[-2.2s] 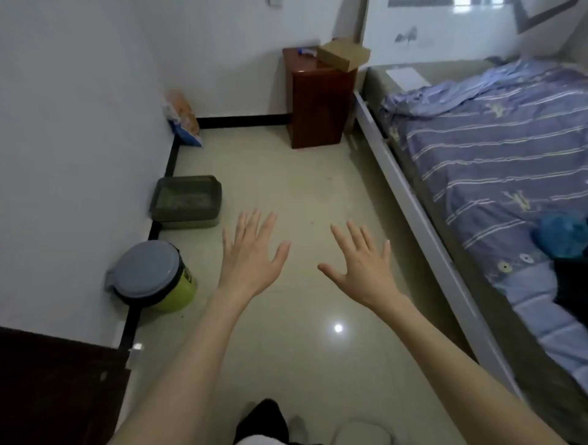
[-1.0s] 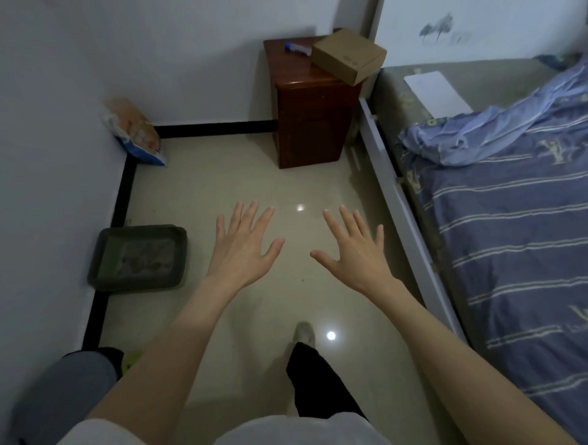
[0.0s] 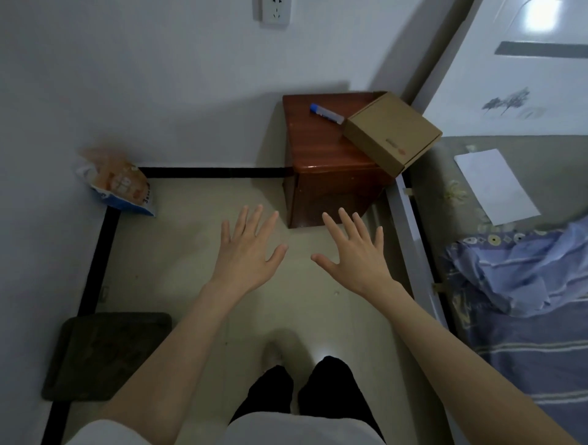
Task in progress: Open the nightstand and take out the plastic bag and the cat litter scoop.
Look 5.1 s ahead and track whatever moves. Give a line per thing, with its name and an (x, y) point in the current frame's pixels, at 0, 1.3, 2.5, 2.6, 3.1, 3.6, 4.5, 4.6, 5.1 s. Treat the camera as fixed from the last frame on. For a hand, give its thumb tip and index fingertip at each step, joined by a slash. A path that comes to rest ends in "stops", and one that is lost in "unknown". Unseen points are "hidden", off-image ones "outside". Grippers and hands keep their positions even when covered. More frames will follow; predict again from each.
red-brown wooden nightstand door: (329, 204) (328, 202) (339, 223) (338, 227) (361, 238) (394, 242) (382, 223) stops
light blue litter scoop: hidden hidden hidden hidden (331, 207) (331, 207) (331, 207) (331, 207) (326, 191)
left hand: (284, 241)/(273, 206) (311, 208)/(297, 189) (315, 229)/(316, 226) (320, 235)/(321, 232) (331, 213)/(339, 199) (330, 201)/(336, 184) (317, 222)/(320, 208) (312, 228)/(313, 214) (311, 216)/(307, 204)
right hand: (311, 251)/(325, 208) (318, 186)/(324, 169) (320, 214)/(323, 218) (322, 216)/(329, 225) (357, 239)/(356, 235) (398, 236)/(401, 215) (349, 227)/(354, 215) (340, 226)/(343, 216) (326, 204)/(332, 198)

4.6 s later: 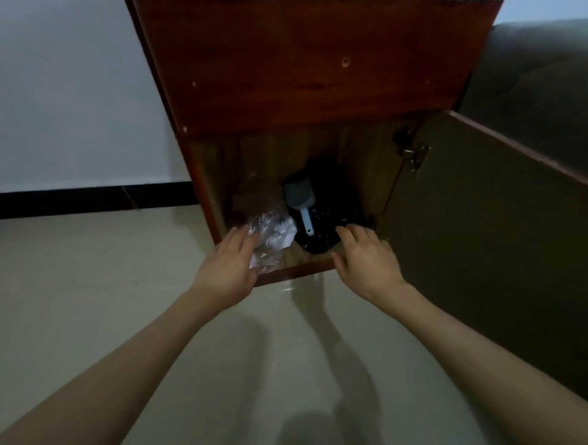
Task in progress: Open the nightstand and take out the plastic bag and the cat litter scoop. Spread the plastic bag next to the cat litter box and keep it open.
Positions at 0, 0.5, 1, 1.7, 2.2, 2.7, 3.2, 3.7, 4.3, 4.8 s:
clear plastic bag with red print: (268, 239) (266, 229) (270, 231) (169, 322) hidden hidden hidden hidden hidden hidden
light blue litter scoop: (301, 200) (299, 196) (305, 197) (255, 252) hidden hidden hidden hidden hidden hidden
left hand: (259, 262)/(258, 225) (268, 246)/(258, 221) (255, 230)/(260, 227) (102, 303)/(124, 299) unknown
right hand: (333, 249)/(338, 222) (303, 223)/(313, 212) (314, 225)/(320, 217) (287, 296)/(295, 309) outside unknown

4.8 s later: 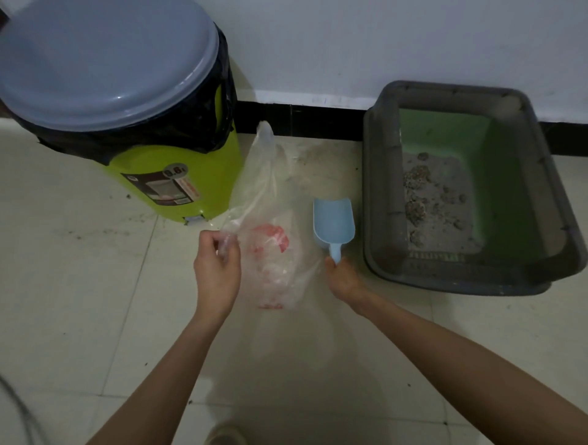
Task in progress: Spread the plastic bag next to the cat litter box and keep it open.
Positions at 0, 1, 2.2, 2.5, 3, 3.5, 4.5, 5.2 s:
clear plastic bag with red print: (271, 234) (270, 219) (267, 204) (278, 218) (255, 241) (249, 234) (259, 253) (256, 267)
light blue litter scoop: (334, 228) (322, 237) stops
left hand: (232, 235)/(230, 242) (224, 193)/(242, 208) (252, 259)/(238, 207) (215, 228)/(196, 204) (196, 242)/(198, 228) (173, 233)/(178, 234) (243, 258)/(251, 214) (244, 276)/(247, 254)
right hand: (327, 259)/(329, 268) (272, 211)/(264, 203) (316, 180)/(305, 183) (319, 187)/(313, 193) (298, 206)/(296, 214) (329, 197)/(334, 192) (309, 245)/(299, 229) (291, 253)/(273, 224)

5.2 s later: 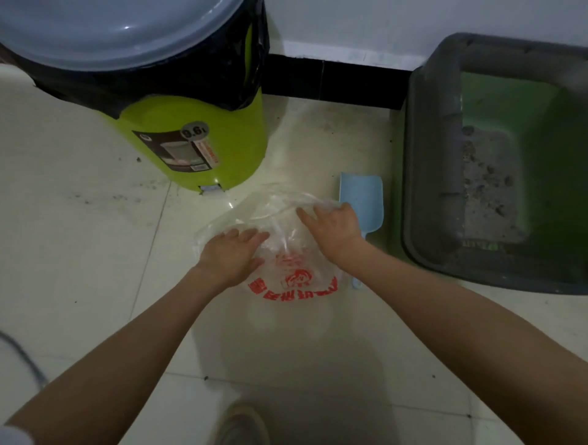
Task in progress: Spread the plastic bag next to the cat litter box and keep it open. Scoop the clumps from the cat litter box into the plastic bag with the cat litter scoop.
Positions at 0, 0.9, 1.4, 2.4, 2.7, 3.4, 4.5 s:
clear plastic bag with red print: (280, 246) (287, 245) (282, 228) stops
light blue litter scoop: (364, 211) (364, 211) (364, 211) (561, 85) outside (518, 210) (548, 133)
left hand: (265, 254)/(268, 230) (271, 256)/(278, 223) (278, 303)/(287, 256) (368, 219)/(359, 189) (485, 176)/(468, 130) (470, 162)/(462, 116) (486, 160)/(464, 117)
right hand: (317, 232)/(298, 199) (316, 249)/(308, 233) (375, 261)/(382, 223) (498, 153)/(549, 97) (577, 199)/(571, 207) (506, 216)/(510, 223) (536, 161)/(539, 148)

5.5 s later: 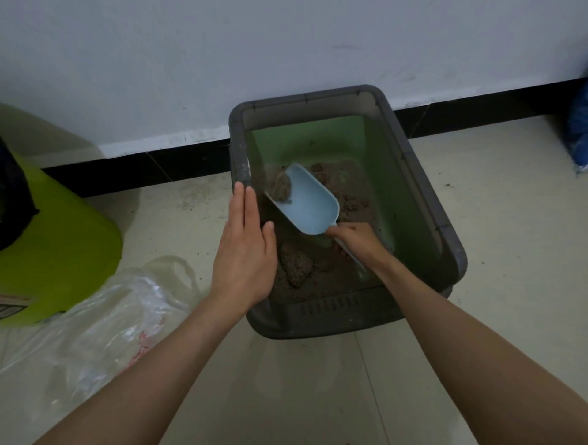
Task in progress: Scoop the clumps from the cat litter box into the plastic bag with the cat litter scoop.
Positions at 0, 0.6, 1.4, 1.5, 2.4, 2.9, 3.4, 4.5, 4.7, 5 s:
clear plastic bag with red print: (96, 335) (96, 335) (125, 343) (126, 340) (119, 323) stops
light blue litter scoop: (310, 207) (289, 187) (117, 359) (112, 350) (338, 218) (350, 245) (341, 209) (352, 174) (342, 171) (336, 193)
left hand: (272, 218)/(247, 181) (228, 230)/(219, 197) (48, 398)/(39, 356) (52, 391)/(50, 345) (253, 226)/(241, 189) (265, 218)/(252, 180) (265, 218)/(253, 179) (266, 219)/(255, 179) (264, 219)/(253, 179) (264, 215)/(248, 178)
right hand: (324, 229)/(323, 240) (309, 224)/(319, 239) (127, 373)/(143, 348) (129, 359)/(139, 337) (353, 240)/(355, 260) (359, 255)/(356, 257) (341, 229)/(338, 232) (342, 204)/(345, 206) (337, 207)/(336, 210) (342, 232)/(349, 236)

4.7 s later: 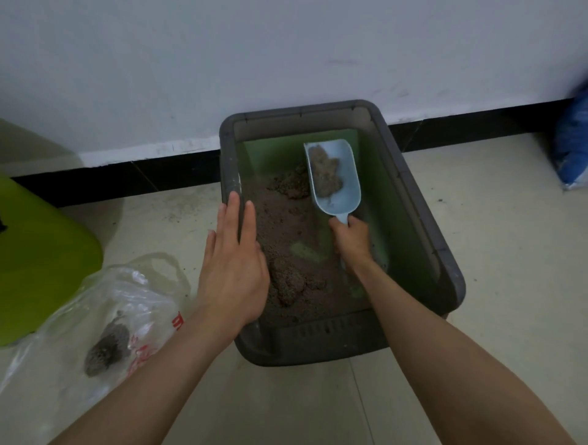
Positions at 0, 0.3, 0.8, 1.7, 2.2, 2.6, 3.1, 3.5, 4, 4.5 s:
clear plastic bag with red print: (96, 341) (96, 341) (96, 341) (99, 361) (97, 346) stops
light blue litter scoop: (336, 186) (330, 210) (194, 257) (90, 400) (208, 220) (334, 243) (302, 209) (317, 197) (336, 185) (336, 180)
left hand: (255, 238)/(244, 195) (255, 235)/(238, 195) (108, 311)/(105, 265) outside (132, 328)/(119, 271) (268, 222)/(242, 188) (263, 220)/(237, 181) stops
right hand: (330, 222)/(329, 225) (335, 249)/(343, 255) (239, 320)/(240, 328) (108, 413)/(131, 376) (245, 275)/(253, 294) (343, 253)/(346, 270) (309, 222)/(303, 227) (319, 215)/(316, 222) (335, 205)/(330, 220) (337, 202)/(332, 214)

